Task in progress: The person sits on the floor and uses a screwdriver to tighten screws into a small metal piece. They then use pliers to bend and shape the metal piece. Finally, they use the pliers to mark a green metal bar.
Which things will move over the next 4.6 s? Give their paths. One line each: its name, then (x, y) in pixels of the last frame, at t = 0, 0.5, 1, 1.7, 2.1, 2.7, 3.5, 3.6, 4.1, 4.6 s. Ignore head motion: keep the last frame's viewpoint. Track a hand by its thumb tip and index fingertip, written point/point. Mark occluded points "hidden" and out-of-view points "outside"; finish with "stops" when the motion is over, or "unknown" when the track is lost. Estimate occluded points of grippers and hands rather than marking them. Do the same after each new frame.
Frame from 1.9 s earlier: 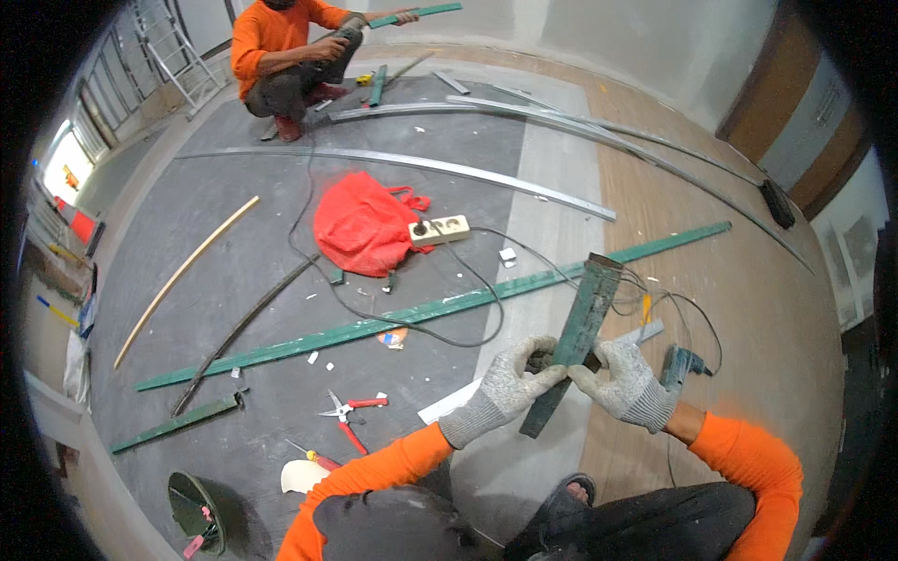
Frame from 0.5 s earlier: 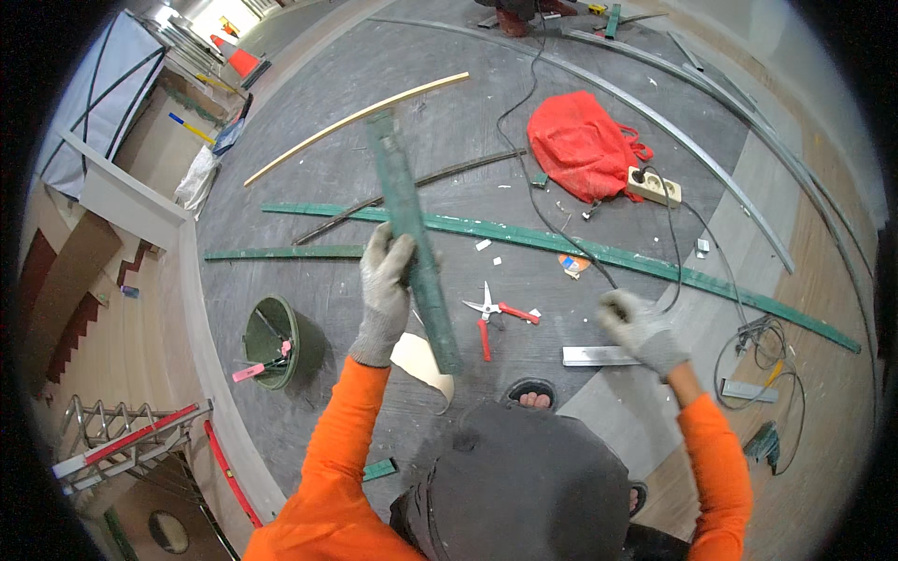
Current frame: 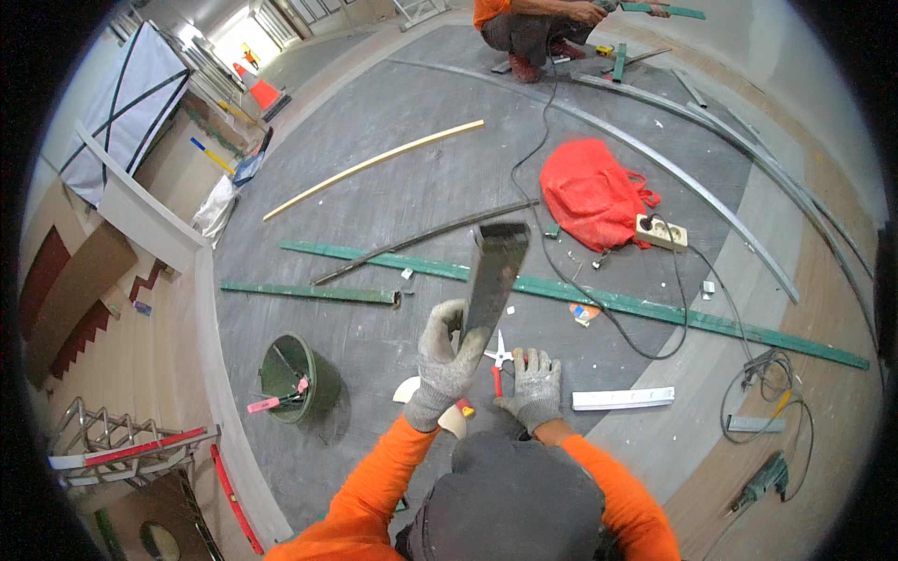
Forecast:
short green metal bar: (488, 292) (475, 272) (511, 306) (505, 299) (488, 301) (541, 269) (578, 280) (578, 280) (578, 279) (588, 285)
red-handled snips: (500, 360) (511, 373) (574, 376) (642, 323) (643, 326) (657, 333) (625, 354) stops
left hand: (483, 328)/(469, 306) (485, 298)/(478, 284) (468, 256)/(488, 256) (492, 263)/(509, 261) (491, 265)/(506, 260) (541, 262)/(539, 253) (573, 288)/(568, 272) (575, 289)/(569, 272) (575, 291)/(569, 272) (586, 302)/(574, 273)
right hand: (500, 401)/(521, 350) (507, 395)/(521, 355) (570, 367)/(569, 354) (639, 358)/(620, 311) (640, 364)/(622, 314) (644, 367)/(641, 324) (616, 372)/(630, 343) (615, 374)/(630, 345) (621, 378)/(634, 347) (624, 376)/(636, 351)

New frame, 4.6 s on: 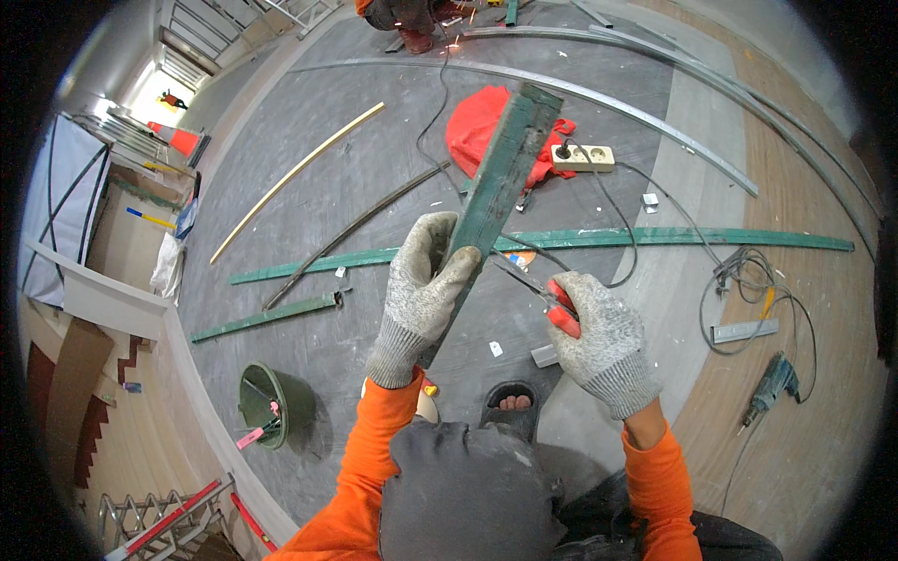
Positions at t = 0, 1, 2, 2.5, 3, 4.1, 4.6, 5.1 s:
short green metal bar: (478, 231) (484, 250) (496, 272) (506, 278) (510, 276) (505, 306) (505, 322) (507, 308)
red-handled snips: (550, 297) (541, 307) (539, 307) (543, 310) (546, 308) (538, 331) (532, 350) (542, 333)
left hand: (478, 249)/(464, 223) (489, 272)/(468, 242) (497, 290)/(495, 273) (509, 294)/(505, 278) (514, 294)/(506, 276) (506, 325)/(488, 296) (504, 346)/(485, 319) (513, 318)/(503, 321)
right hand: (556, 317)/(562, 286) (541, 318)/(556, 312) (537, 323)/(548, 296) (539, 329)/(544, 301) (544, 325)/(552, 300) (527, 342)/(540, 327) (524, 359)/(533, 345) (535, 343)/(541, 325)

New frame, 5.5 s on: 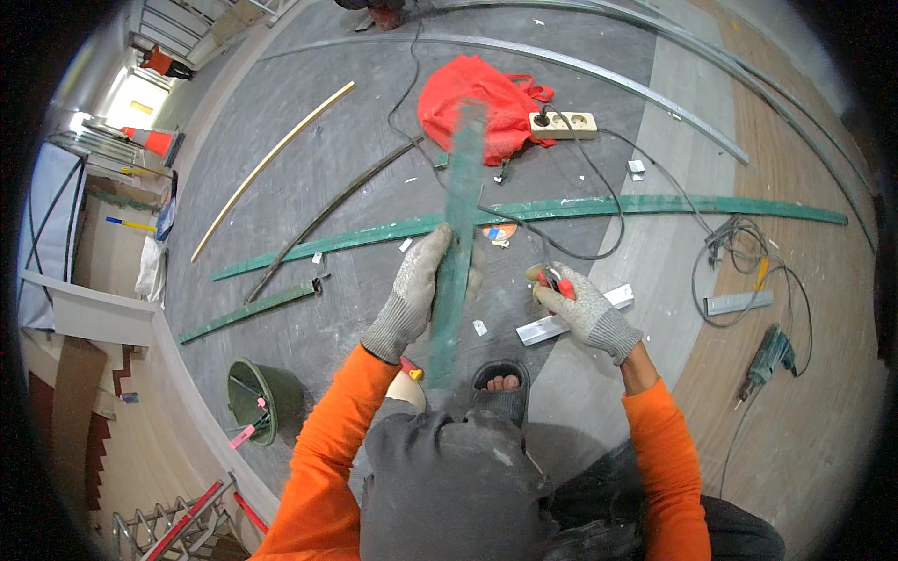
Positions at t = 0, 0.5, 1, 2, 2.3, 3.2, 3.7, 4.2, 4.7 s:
short green metal bar: (456, 245) (444, 237) (572, 254) (608, 300) (632, 284) (605, 273) (521, 209) (526, 213) (530, 224)
red-handled snips: (550, 279) (587, 269) (700, 255) (703, 259) (696, 255) (701, 221) (586, 260) (584, 261) (583, 273)
left hand: (450, 237)/(475, 243) (434, 226)/(442, 205) (466, 269)/(472, 254) (535, 322)/(521, 301) (598, 321)/(589, 288) (604, 272)/(600, 263) (525, 207)/(515, 192) (533, 220)/(514, 196) (537, 237)/(517, 204)
right hand: (536, 293)/(537, 283) (574, 277)/(570, 270) (683, 243)/(678, 237) (688, 253)/(684, 249) (683, 251)/(679, 252) (684, 222)/(679, 223) (585, 271)/(596, 244) (582, 280)/(594, 256) (573, 282)/(586, 267)

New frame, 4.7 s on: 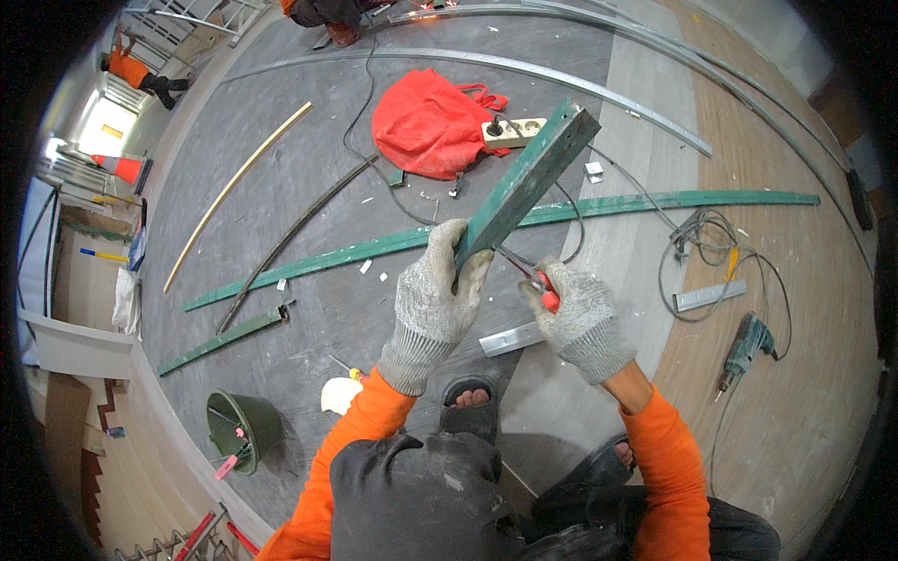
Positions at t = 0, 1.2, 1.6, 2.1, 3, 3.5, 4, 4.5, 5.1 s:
short green metal bar: (477, 241) (460, 260) (447, 263) (450, 265) (442, 252) (471, 272) (473, 278) (469, 308) (459, 296)
red-handled snips: (540, 285) (524, 303) (512, 298) (517, 301) (518, 294) (511, 296) (507, 305) (500, 334) (498, 320)
left hand: (486, 254)/(463, 223) (461, 279)/(458, 257) (444, 263)/(447, 272) (466, 278)/(447, 260) (435, 250)/(436, 258) (478, 287)/(468, 264) (468, 304)/(454, 267) (463, 332)/(450, 292) (467, 327)/(463, 299)
right hand: (530, 294)/(543, 278) (514, 311)/(527, 294) (511, 317)/(516, 288) (512, 314)/(525, 302) (510, 309)/(517, 288) (504, 311)/(512, 282) (497, 317)/(508, 297) (490, 344)/(498, 329) (487, 333)/(502, 314)

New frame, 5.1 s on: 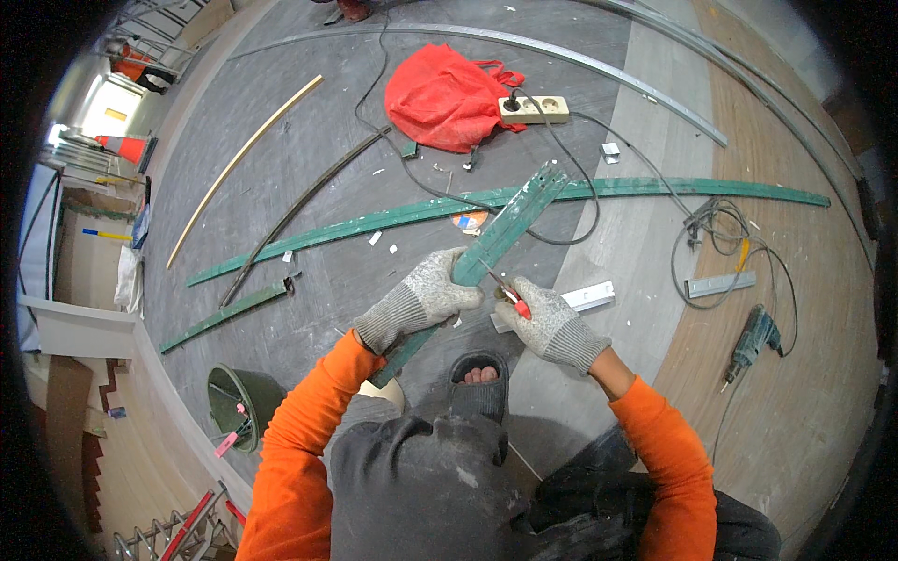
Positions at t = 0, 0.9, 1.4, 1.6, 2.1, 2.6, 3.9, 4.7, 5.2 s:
short green metal bar: (473, 268) (472, 263) (465, 256) (463, 258) (471, 264) (435, 230) (472, 243) (481, 276) (491, 274)
red-handled snips: (511, 295) (514, 288) (516, 273) (513, 276) (519, 286) (520, 266) (519, 268) (514, 294) (518, 289)
left hand: (481, 299)/(477, 272) (497, 273)/(481, 269) (482, 272)/(456, 254) (473, 273)/(457, 254) (476, 284)/(464, 271) (451, 249)/(449, 237) (476, 261)/(456, 225) (473, 290)/(460, 265) (481, 291)/(469, 256)
right hand: (500, 307)/(515, 289) (509, 301)/(516, 267) (514, 283)/(529, 266) (511, 288)/(526, 275) (514, 293)/(526, 285) (517, 284)/(519, 268) (508, 280)/(528, 265) (513, 304)/(522, 293) (514, 297)/(519, 283)

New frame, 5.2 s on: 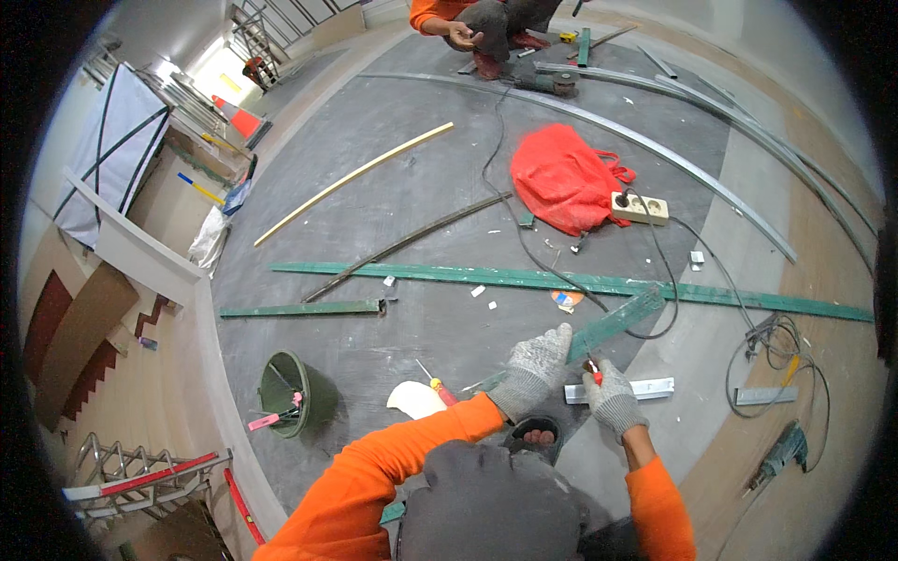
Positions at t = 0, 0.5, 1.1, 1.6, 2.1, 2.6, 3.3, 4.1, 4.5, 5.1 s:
short green metal bar: (574, 351) (593, 332) (556, 343) (602, 332) (620, 333) (619, 321) (625, 343) (601, 299) (599, 315) (592, 333)
red-handled snips: (592, 369) (623, 347) (597, 357) (645, 335) (652, 343) (650, 333) (647, 361) (626, 327) (620, 345) (614, 356)
pink-handled hand riveter: (281, 415) (281, 415) (281, 415) (286, 416) (259, 409) (313, 207) (379, 83) hidden hidden hidden
left hand: (562, 363)/(559, 330) (606, 345)/(590, 313) (564, 340)/(562, 331) (267, 414)/(259, 430) (215, 408)/(220, 410) (262, 199)/(267, 203) (343, 99)/(340, 106) (608, 315)/(591, 282) (588, 330)/(585, 303) (593, 345)/(581, 323)
right hand: (587, 375)/(594, 364) (613, 359)/(624, 341) (590, 359)/(598, 352) (632, 336)/(637, 329) (644, 350)/(652, 342) (641, 341)/(653, 331) (641, 367)/(653, 360) (624, 334)/(634, 324) (614, 349)/(623, 334) (601, 358)/(618, 356)

